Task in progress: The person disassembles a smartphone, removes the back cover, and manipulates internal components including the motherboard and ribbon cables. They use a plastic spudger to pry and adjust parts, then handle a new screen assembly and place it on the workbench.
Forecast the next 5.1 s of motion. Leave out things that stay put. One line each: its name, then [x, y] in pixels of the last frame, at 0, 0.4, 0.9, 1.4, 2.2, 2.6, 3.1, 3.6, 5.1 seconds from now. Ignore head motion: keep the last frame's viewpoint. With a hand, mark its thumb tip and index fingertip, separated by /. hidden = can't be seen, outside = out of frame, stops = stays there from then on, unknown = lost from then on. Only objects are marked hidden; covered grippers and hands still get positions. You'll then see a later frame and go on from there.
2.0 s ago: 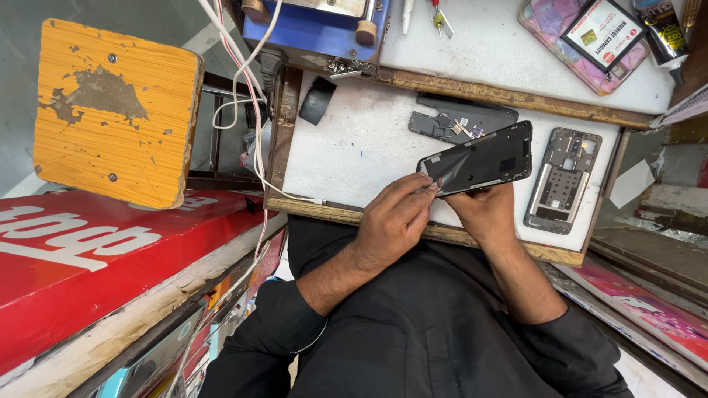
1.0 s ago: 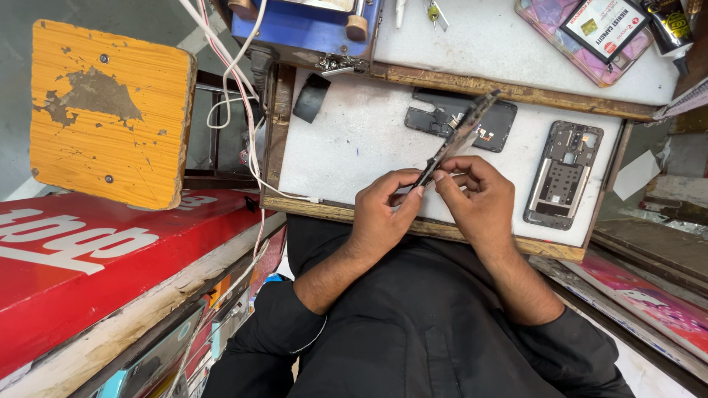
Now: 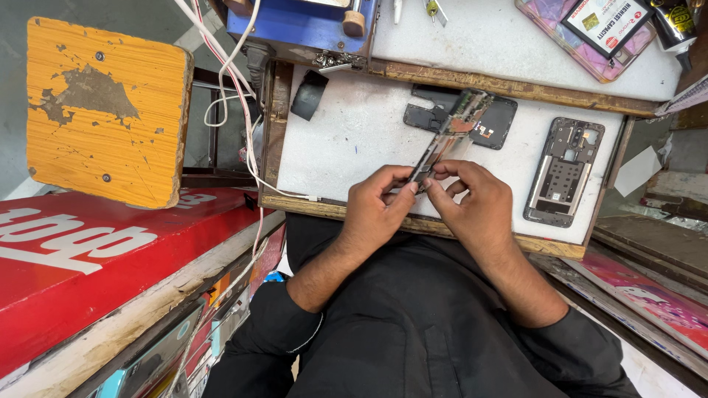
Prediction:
opened smartphone chassis with motherboard: [448, 138] [448, 149] [454, 151] [452, 149] [451, 158] [434, 149] [435, 180] stops
left hand: [413, 186]/[415, 171] [419, 190]/[418, 172] [422, 193]/[422, 175] [423, 193]/[422, 176] [414, 195]/[415, 180] [395, 174]/[400, 159] [402, 160]/[407, 154] [404, 172]/[402, 152] [391, 207]/[407, 170]
right hand: [431, 180]/[440, 169] [437, 175]/[441, 170] [436, 175]/[441, 172] [440, 176]/[445, 170] [470, 166]/[477, 165] [513, 189]/[511, 176] [559, 212]/[557, 202] [550, 206]/[540, 213] [554, 219]/[554, 213]

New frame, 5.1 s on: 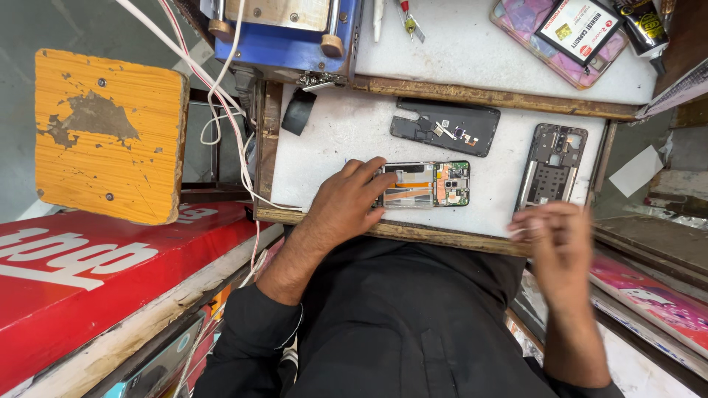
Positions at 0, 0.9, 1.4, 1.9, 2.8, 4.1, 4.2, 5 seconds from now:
opened smartphone chassis with motherboard: [420, 185] [441, 180] [440, 185] [440, 184] [440, 181] [444, 173] stops
left hand: [380, 213]/[393, 176] [406, 187]/[400, 181] [409, 190]/[399, 184] [408, 188]/[400, 180] [405, 188]/[398, 182] [400, 190]/[396, 176] [398, 191]/[396, 176] [406, 186]/[404, 172]
right hand: [538, 221]/[539, 215] [425, 207]/[433, 188] [426, 209]/[433, 197] [426, 207]/[434, 197] [428, 206]/[434, 195] [435, 197]/[444, 168] stops

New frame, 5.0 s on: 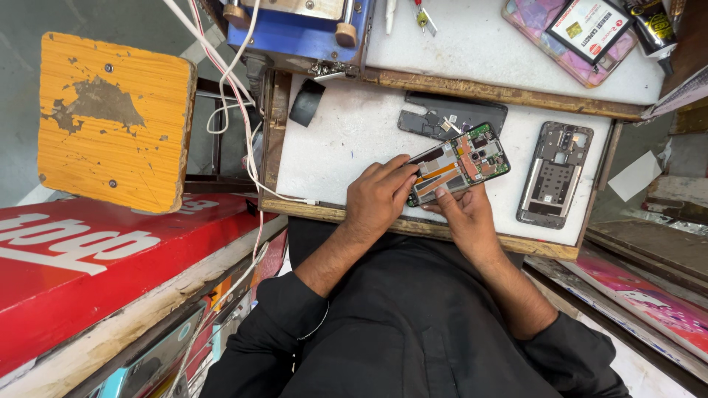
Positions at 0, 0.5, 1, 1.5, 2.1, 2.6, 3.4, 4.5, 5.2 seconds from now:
opened smartphone chassis with motherboard: [454, 166] [454, 166] [454, 165] [453, 165] [453, 165] [453, 165] [454, 164] [448, 169] [379, 141]
left hand: [414, 181]/[412, 167] [413, 180]/[414, 165] [412, 180]/[413, 167] [412, 180]/[412, 165] [412, 180]/[415, 167] [411, 177]/[412, 167] [414, 181]/[415, 171] [439, 221]/[439, 162] [343, 159]/[377, 141]
right hand: [441, 191]/[450, 167] [441, 190]/[451, 163] [441, 190]/[449, 169] [441, 190]/[451, 163] [441, 190]/[448, 169] [441, 192]/[451, 165] [442, 190]/[448, 167] [450, 207]/[448, 174] [478, 196]/[478, 187]

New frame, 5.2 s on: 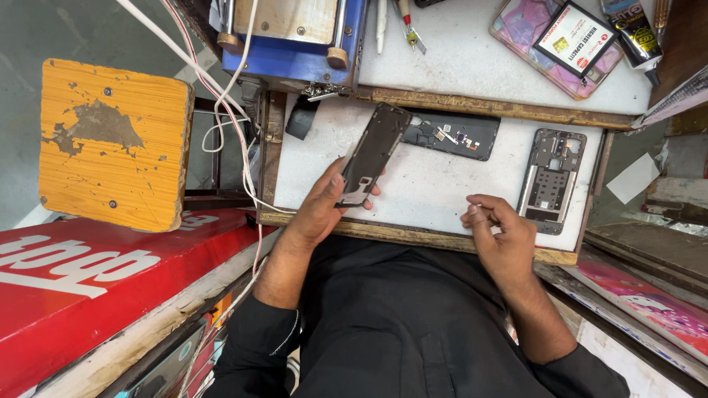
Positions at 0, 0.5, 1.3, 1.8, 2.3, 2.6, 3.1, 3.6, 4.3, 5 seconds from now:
opened smartphone chassis with motherboard: [371, 156] [361, 156] [419, 196] [411, 194] [417, 196] [422, 191] [423, 191] [442, 195] [450, 190] [459, 182]
white plastic cleaning brush: [382, 21] [382, 21] [382, 21] [382, 21] [382, 21] [382, 21] [382, 21] [382, 21] [382, 21] outside
left hand: [335, 175]/[370, 154] [343, 194]/[355, 157] [367, 193]/[362, 163] [382, 188]/[371, 173] [388, 189]/[387, 189] [390, 193]/[394, 185] [414, 206]/[408, 182] [430, 214]/[425, 197] [355, 142]/[351, 120] [424, 36]/outside
right hand: [470, 207]/[471, 197] [424, 217]/[413, 209] [470, 209]/[481, 186] [422, 223]/[429, 178] [424, 224]/[444, 201] [423, 221]/[446, 192] [434, 196]/[432, 183] [452, 205]/[451, 193] [459, 195]/[467, 185] [460, 189]/[466, 178]

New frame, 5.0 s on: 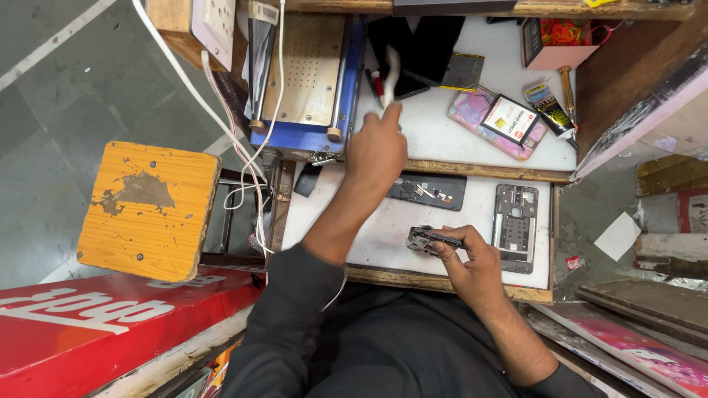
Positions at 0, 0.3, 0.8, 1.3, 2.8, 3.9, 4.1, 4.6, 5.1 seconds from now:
opened smartphone chassis with motherboard: [435, 240] [427, 249] [413, 248] [416, 248] [420, 247] [428, 246] stops
white plastic cleaning brush: [391, 84] [390, 239] [381, 274] [400, 273] [394, 246] [375, 222] [385, 221] [429, 236] [431, 240]
left hand: [394, 133]/[397, 107] [355, 252]/[362, 249] [368, 291]/[370, 268] [390, 289]/[392, 264] [386, 286]/[391, 252] [368, 262]/[372, 230] [375, 266]/[384, 233] [410, 283]/[416, 247] [412, 282]/[420, 251]
right hand: [437, 246]/[441, 237] [428, 253]/[431, 238] [414, 254]/[415, 237] [417, 256]/[416, 237] [422, 252]/[424, 232] [428, 247]/[432, 233] stops

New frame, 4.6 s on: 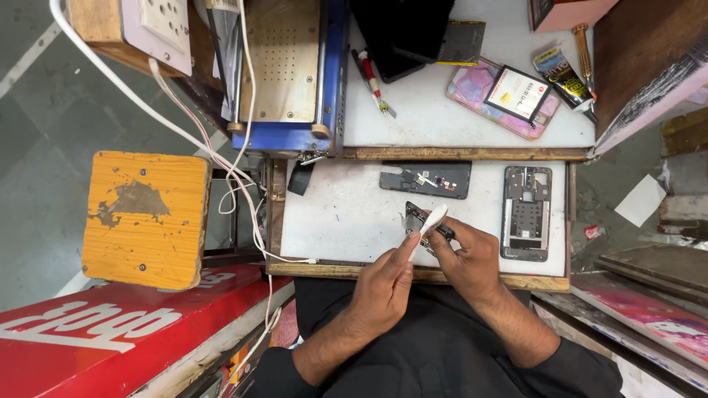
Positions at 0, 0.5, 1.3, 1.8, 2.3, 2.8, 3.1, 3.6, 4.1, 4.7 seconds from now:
white plastic cleaning brush: [420, 235] [423, 235] [422, 235] [420, 242] [413, 236] [413, 243] [415, 241] [413, 241] [416, 252] [422, 103]
left hand: [408, 266]/[414, 229] [411, 264]/[418, 232] [402, 266]/[420, 234] [408, 270]/[414, 235] [398, 267]/[412, 236] [396, 277]/[415, 243] [398, 277]/[417, 242] [400, 270]/[407, 238] [402, 274]/[410, 241] [372, 194]/[366, 158]
right hand: [428, 230]/[431, 212] [428, 229]/[428, 210] [428, 226]/[430, 207] [424, 230]/[423, 210] [425, 229]/[428, 212] [422, 231]/[423, 210] [423, 231]/[423, 210] [421, 233]/[422, 212] [421, 236]/[421, 219] [429, 265]/[413, 254]

